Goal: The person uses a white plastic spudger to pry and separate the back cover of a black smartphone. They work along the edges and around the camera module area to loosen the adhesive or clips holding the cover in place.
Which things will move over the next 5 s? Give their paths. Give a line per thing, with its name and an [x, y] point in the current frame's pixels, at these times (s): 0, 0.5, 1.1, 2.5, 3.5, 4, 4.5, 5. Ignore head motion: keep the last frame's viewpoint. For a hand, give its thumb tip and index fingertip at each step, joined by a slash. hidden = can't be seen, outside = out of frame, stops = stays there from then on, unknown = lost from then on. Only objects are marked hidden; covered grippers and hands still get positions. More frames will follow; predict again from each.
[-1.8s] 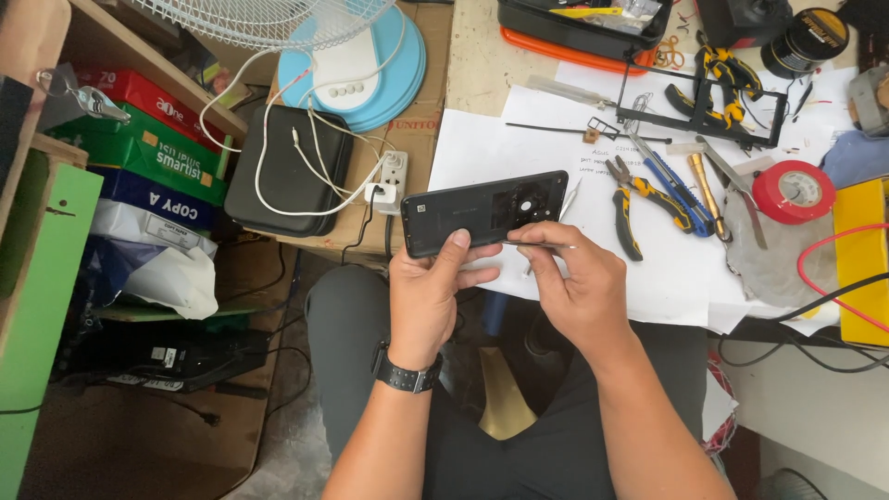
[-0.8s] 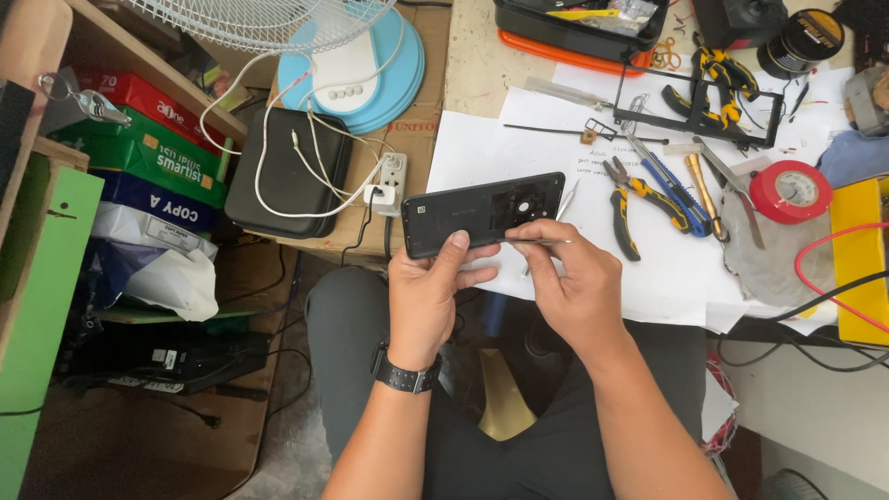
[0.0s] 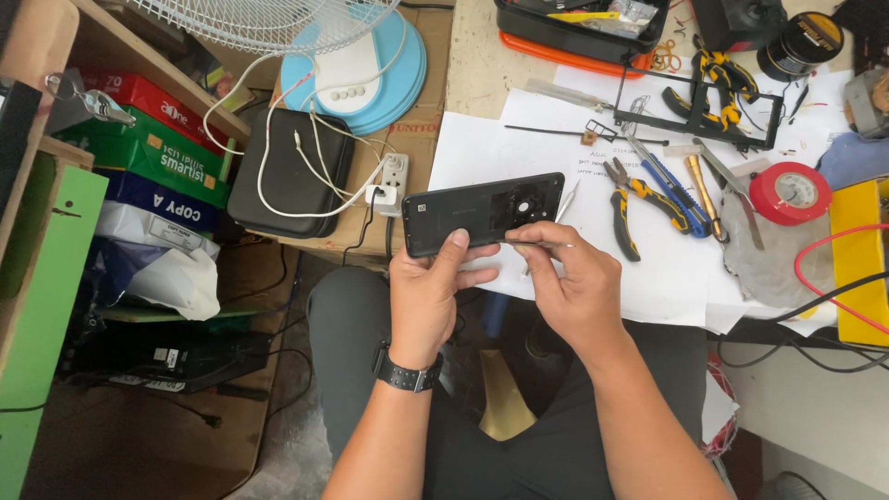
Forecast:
metal tweezers (pry tool): [536, 243] [536, 243] [538, 261] [531, 258] [534, 256] [532, 256] [530, 260] [547, 239]
right hand: [526, 245]/[523, 238] [524, 244]/[520, 238] [521, 254]/[516, 252] [512, 248]/[512, 249] [514, 250]/[517, 246] [513, 249]/[514, 247] [511, 250]/[509, 251] [529, 239]/[532, 232]

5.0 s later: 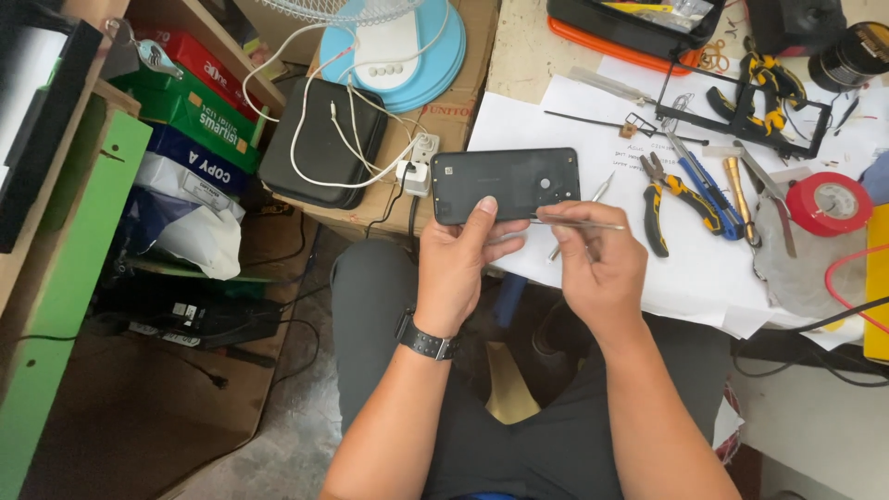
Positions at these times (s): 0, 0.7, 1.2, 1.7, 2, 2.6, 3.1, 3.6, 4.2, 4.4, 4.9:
black smartphone: [506, 186] [512, 193] [522, 206] [520, 209] [521, 207] [522, 207] [525, 184] [520, 181] [547, 236] [542, 269] [526, 272]
metal tweezers (pry tool): [578, 224] [605, 211] [627, 199] [628, 204] [628, 205] [628, 203] [636, 201] [621, 218] [620, 233] [605, 252] [591, 255]
left hand: [494, 199]/[493, 192] [488, 198]/[433, 153] [480, 195]/[458, 176] [477, 192]/[472, 189] [477, 192]/[471, 190] [480, 194]/[466, 187] [498, 215]/[443, 172] [516, 224]/[492, 211] [535, 262]/[546, 221] [546, 264]/[549, 245] [545, 258]/[536, 249]
right hand: [559, 222]/[564, 216] [585, 212]/[593, 197] [607, 204]/[610, 193] [599, 213]/[607, 199] [599, 214]/[607, 199] [603, 210]/[609, 197] [616, 200]/[626, 188] [588, 227]/[581, 208] [588, 233]/[581, 224] [581, 255]/[574, 260] [570, 266]/[562, 261]

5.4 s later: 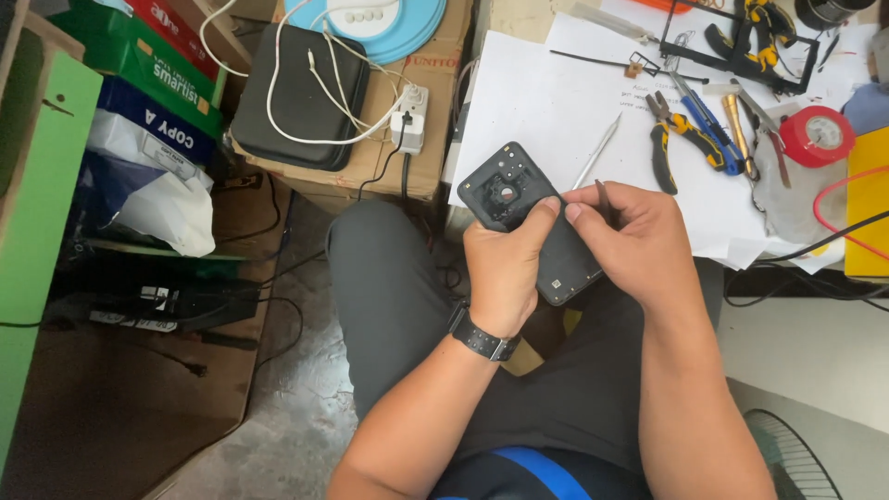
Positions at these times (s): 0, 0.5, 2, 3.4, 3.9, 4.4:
metal tweezers (pry tool): [606, 203] [598, 202] [589, 207] [578, 197] [577, 192] [584, 195]
left hand: [554, 195]/[544, 193] [556, 193]/[543, 189] [543, 214]/[548, 211] [548, 227]/[555, 220] [544, 225]/[553, 213] [540, 227]/[550, 208]
right hand: [578, 211]/[571, 208] [576, 211]/[566, 206] [574, 189]/[570, 194] [570, 191]/[567, 194] [576, 187]/[568, 192] [576, 186]/[569, 196]

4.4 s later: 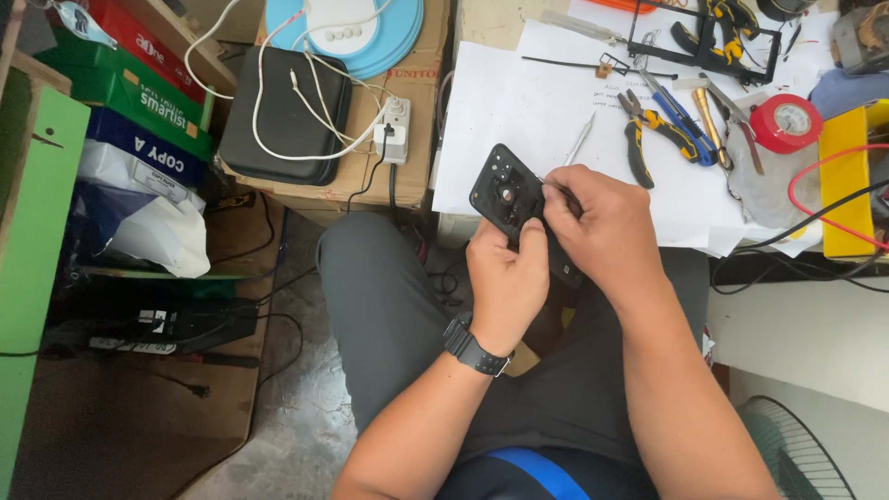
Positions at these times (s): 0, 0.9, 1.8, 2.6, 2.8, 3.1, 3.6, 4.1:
metal tweezers (pry tool): [563, 193] [566, 195] [561, 183] [564, 175] [562, 178] [560, 176] [573, 170] [574, 173]
left hand: [524, 226]/[533, 208] [519, 225]/[528, 211] [518, 209]/[527, 203] [521, 218]/[526, 203] stops
right hand: [555, 185]/[549, 195] [555, 190]/[547, 186] [552, 185]/[543, 180] [557, 178]/[564, 178] [557, 177]/[563, 177] [554, 173]/[557, 175] stops

